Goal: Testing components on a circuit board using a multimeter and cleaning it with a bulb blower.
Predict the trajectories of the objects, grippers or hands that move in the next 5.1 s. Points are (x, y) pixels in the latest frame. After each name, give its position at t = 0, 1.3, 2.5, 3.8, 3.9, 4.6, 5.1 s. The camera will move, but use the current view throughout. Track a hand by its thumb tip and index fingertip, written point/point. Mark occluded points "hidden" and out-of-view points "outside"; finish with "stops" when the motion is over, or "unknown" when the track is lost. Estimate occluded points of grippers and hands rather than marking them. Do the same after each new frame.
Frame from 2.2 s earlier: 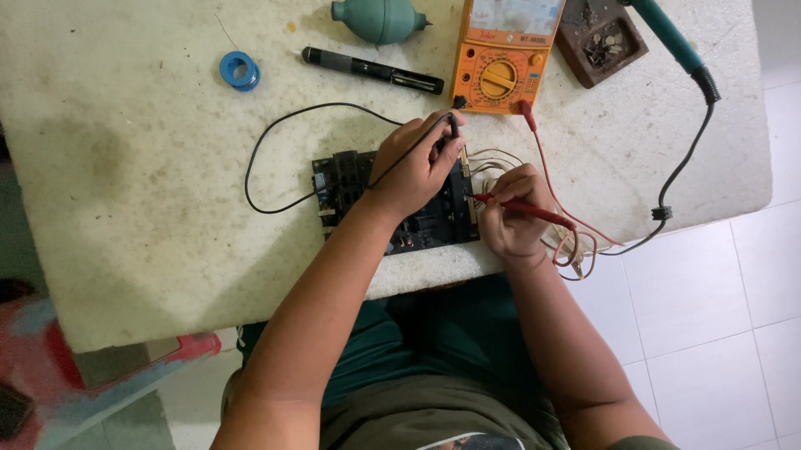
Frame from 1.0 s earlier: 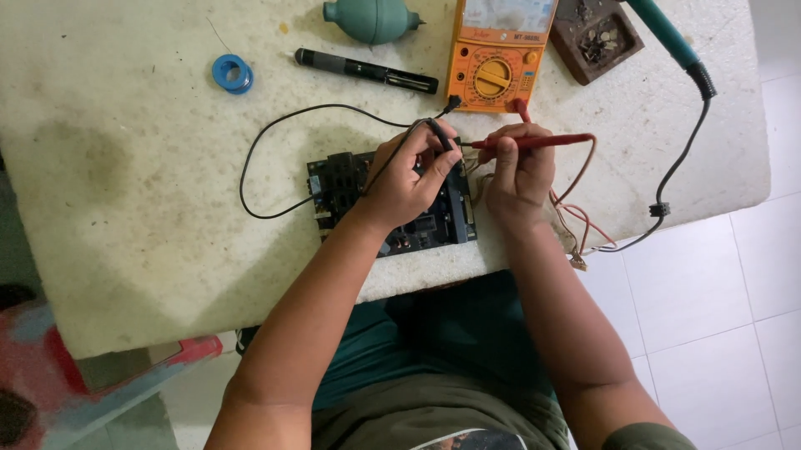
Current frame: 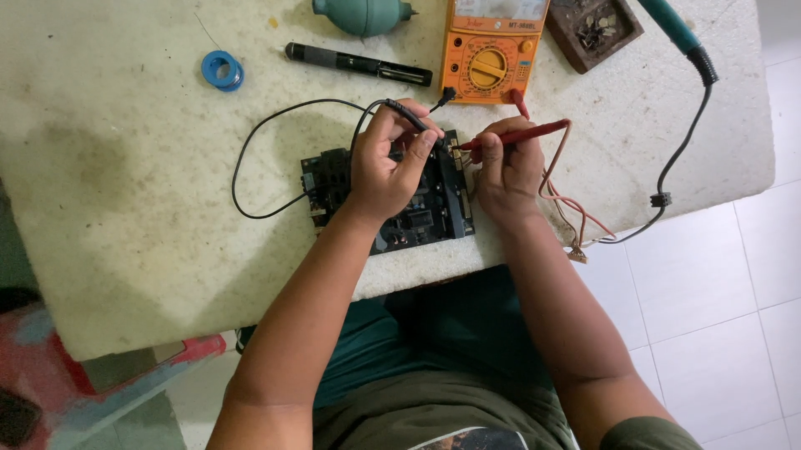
red multimeter probe: (513, 136) (515, 134) (514, 135) (516, 134) (511, 135) (534, 142) (622, 119)
black multimeter probe: (414, 120) (462, 159) (460, 159) (452, 160) (425, 145) (200, 200) (213, 188)
left hand: (434, 131)/(429, 114) (467, 170)/(473, 153) (467, 168)/(459, 170) (464, 165)/(462, 168) (450, 157)/(450, 155) (218, 195)/(207, 191) (223, 184)/(222, 183)
right hand: (490, 133)/(489, 136) (488, 134)/(488, 135) (487, 134)/(486, 135) (487, 132)/(488, 132) (485, 132)/(486, 136) (520, 129)/(518, 132) (607, 106)/(611, 106)

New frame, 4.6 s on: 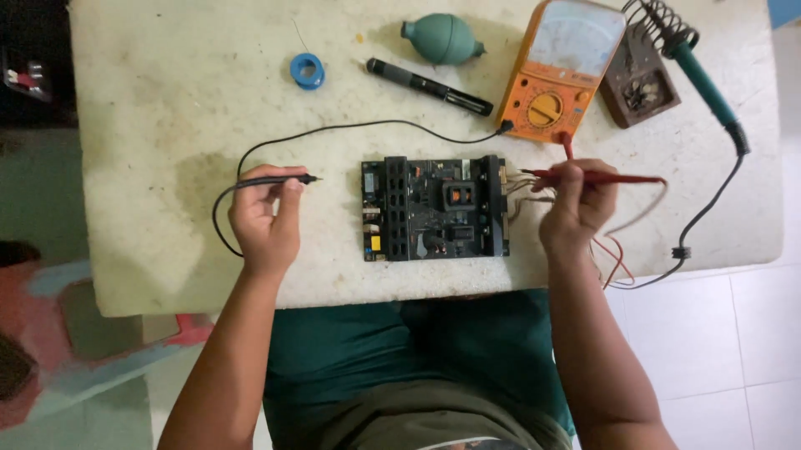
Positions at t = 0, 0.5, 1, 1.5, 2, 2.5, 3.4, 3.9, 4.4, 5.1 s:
red multimeter probe: (591, 177) (666, 171) (635, 169) (627, 173) stops
black multimeter probe: (278, 180) (286, 172) (298, 159) (304, 162) stops
green rubber bulb blower: (442, 39) (442, 39) (442, 39) (442, 39) (428, 22) (467, 36) (529, 248) (533, 213) (539, 196) (553, 228)
left hand: (294, 179)/(287, 173) (298, 170)/(295, 169) (309, 162)/(308, 171) (355, 242)/(320, 199) (404, 424)/(398, 427) (410, 383)/(403, 383) (421, 358)/(411, 344) stops
right hand: (577, 165)/(571, 168) (652, 158)/(655, 160) (599, 170)/(632, 156) (519, 272)/(564, 215) (432, 91)/(416, 5) (445, 73)/outside (490, 256)/(517, 255) (504, 220)/(528, 225) (508, 199)/(534, 210) (520, 235)/(550, 234)

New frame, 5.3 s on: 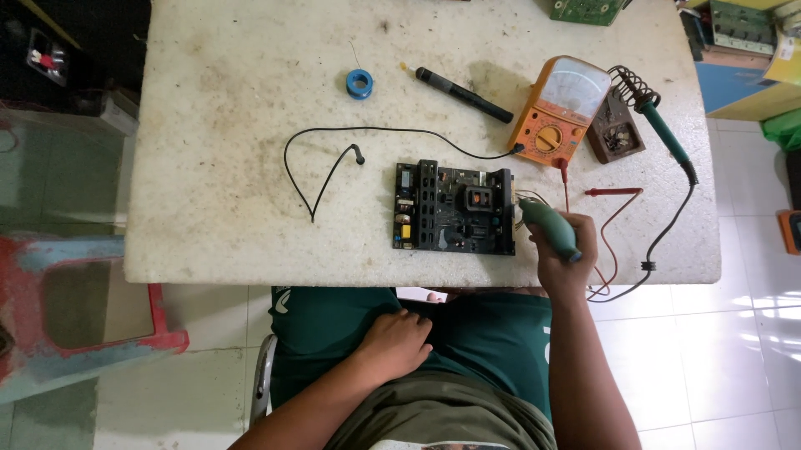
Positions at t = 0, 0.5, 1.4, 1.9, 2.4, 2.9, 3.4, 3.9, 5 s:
green rubber bulb blower: (551, 229) (558, 232) (526, 240) (502, 254) (508, 262) (496, 280) (448, 211) (454, 160) (464, 57)
right hand: (530, 226)/(552, 218) (534, 234)/(555, 233) (507, 244)/(527, 233) (482, 259)/(502, 250) (486, 274)/(519, 249) (471, 295)/(509, 261) (433, 216)/(461, 214) (431, 177)/(459, 151) (459, 92)/(465, 41)

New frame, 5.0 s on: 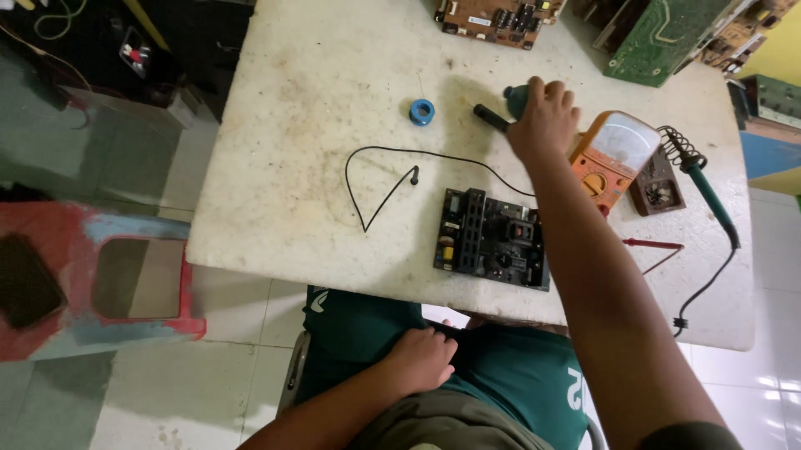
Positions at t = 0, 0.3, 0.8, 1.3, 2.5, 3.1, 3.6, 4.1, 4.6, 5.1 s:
red multimeter probe: (651, 244) (651, 244) (651, 244) (651, 244) (651, 244) (651, 244) (663, 250) (668, 266) (546, 246) (537, 250)
black multimeter probe: (414, 175) (414, 175) (414, 175) (414, 175) (414, 175) (414, 175) (412, 178) (415, 217) (419, 236) (417, 238)
green rubber bulb blower: (526, 101) (526, 106) (535, 121) stops
left hand: (454, 372)/(445, 356) (453, 369)/(443, 357) (453, 367)/(448, 348) (451, 366)/(444, 350) (469, 342)/(471, 331) (423, 194)/(407, 171) (422, 179)/(424, 174) (423, 219)/(425, 211) (427, 237)/(427, 232) (425, 237)/(425, 236)

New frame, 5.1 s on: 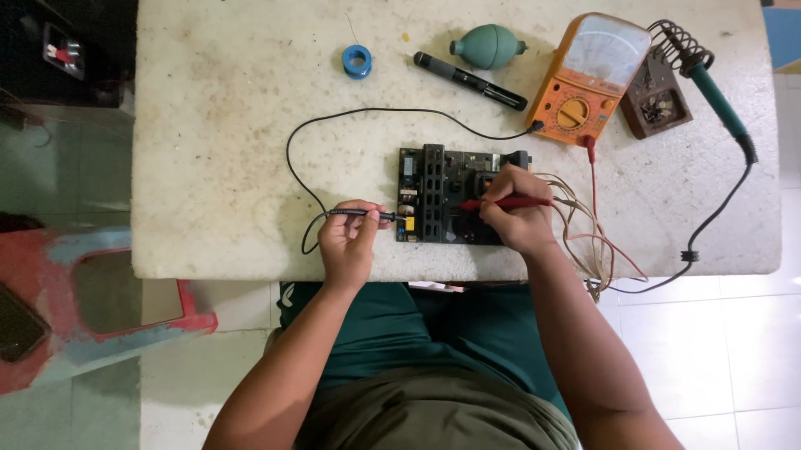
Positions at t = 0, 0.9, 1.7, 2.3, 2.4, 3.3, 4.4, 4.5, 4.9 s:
red multimeter probe: (503, 204) (493, 205) (493, 205) (503, 203) (504, 206) (529, 225) (538, 246) (538, 257) (538, 280)
right hand: (480, 204)/(486, 203) (471, 207)/(480, 205) (472, 206)/(480, 206) (479, 204)/(487, 205) (483, 205)/(492, 205) (509, 221)/(525, 223) (525, 240)/(532, 243) (524, 252)/(534, 258) (521, 265)/(531, 278)

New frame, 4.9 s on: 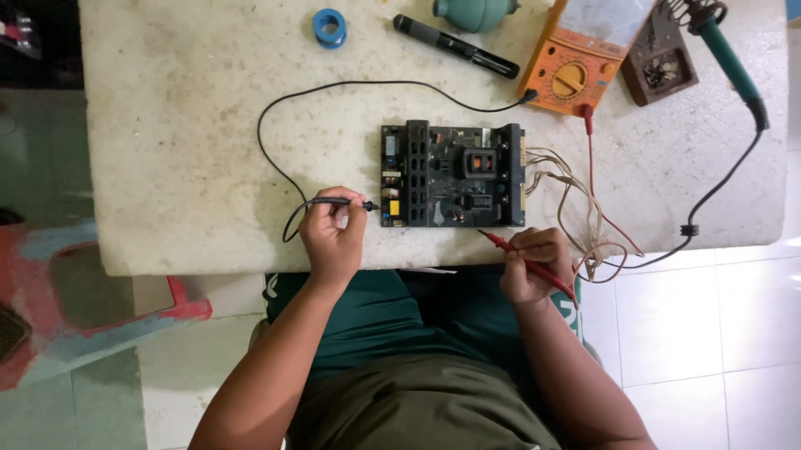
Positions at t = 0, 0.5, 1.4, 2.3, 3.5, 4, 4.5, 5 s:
red multimeter probe: (529, 264) (534, 260) (536, 258) (537, 257) (538, 258) (688, 188) (680, 180) (663, 192)
black multimeter probe: (345, 201) (346, 201) (346, 202) (452, 252) (448, 246) stops
left hand: (357, 199)/(357, 199) (356, 199)/(357, 199) (357, 200)/(357, 200) (467, 246)/(471, 239) (467, 240)/(472, 230) stops
right hand: (512, 247)/(523, 261) (517, 244)/(529, 257) (518, 242)/(528, 252) (520, 243)/(530, 253) (521, 243)/(529, 253) (665, 187)/(679, 190) (655, 167)/(675, 166) (619, 212)/(648, 193)

